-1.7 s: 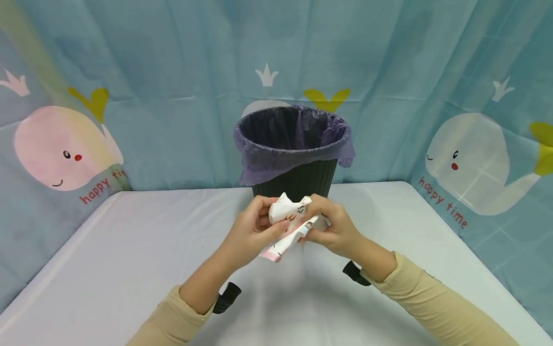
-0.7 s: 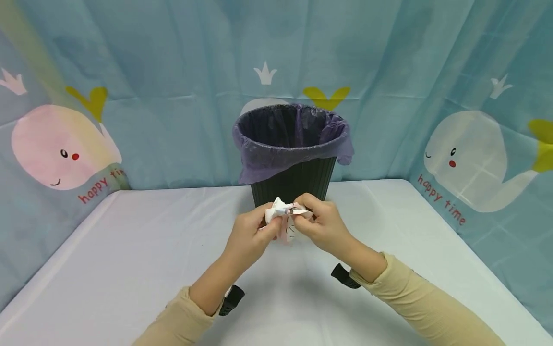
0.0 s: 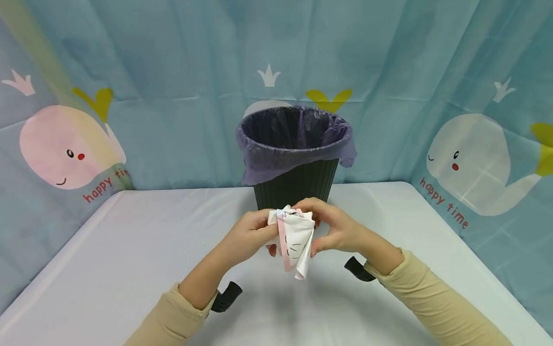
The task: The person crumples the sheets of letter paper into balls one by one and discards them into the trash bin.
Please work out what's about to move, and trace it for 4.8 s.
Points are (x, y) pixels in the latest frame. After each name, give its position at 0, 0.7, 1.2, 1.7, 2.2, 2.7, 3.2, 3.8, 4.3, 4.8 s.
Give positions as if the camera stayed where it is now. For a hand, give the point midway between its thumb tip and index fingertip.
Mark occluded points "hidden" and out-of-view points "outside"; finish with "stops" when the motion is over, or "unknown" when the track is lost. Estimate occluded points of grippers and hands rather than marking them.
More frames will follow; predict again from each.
white and pink letter paper: (293, 235) (291, 221) (286, 226) (290, 237) (293, 231) (292, 228) (293, 220) (284, 215) (290, 226) (290, 220)
right hand: (295, 232) (294, 213) (296, 220) (301, 240) (292, 236) (290, 233) (288, 228) (285, 223) (288, 233) (285, 225)

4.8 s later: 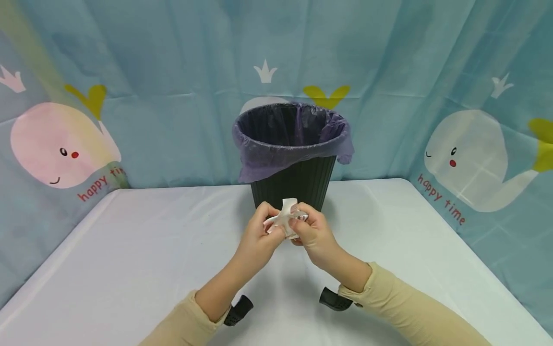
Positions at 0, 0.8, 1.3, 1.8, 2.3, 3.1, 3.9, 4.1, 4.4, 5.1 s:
left hand: (274, 226) (272, 231) (264, 219) (275, 234) (273, 215) (272, 224) (279, 226) (282, 226) (283, 223) (285, 222)
right hand: (281, 224) (280, 235) (280, 226) (285, 221) (282, 205) (275, 230) (282, 230) (284, 228) (286, 222) (289, 218)

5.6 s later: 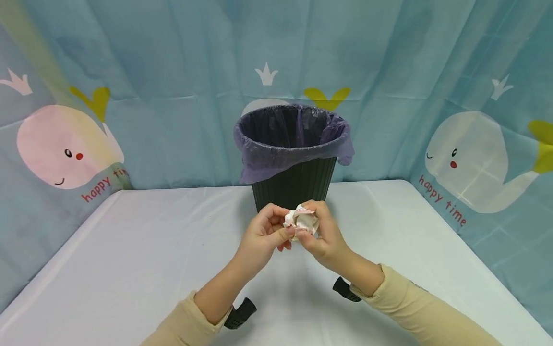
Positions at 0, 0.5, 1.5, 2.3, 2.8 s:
white and pink letter paper: (302, 221) (305, 219) (334, 187) (334, 149) hidden
left hand: (289, 226) (289, 224) (232, 123) (238, 128) unknown
right hand: (294, 224) (294, 220) (333, 188) (329, 147) unknown

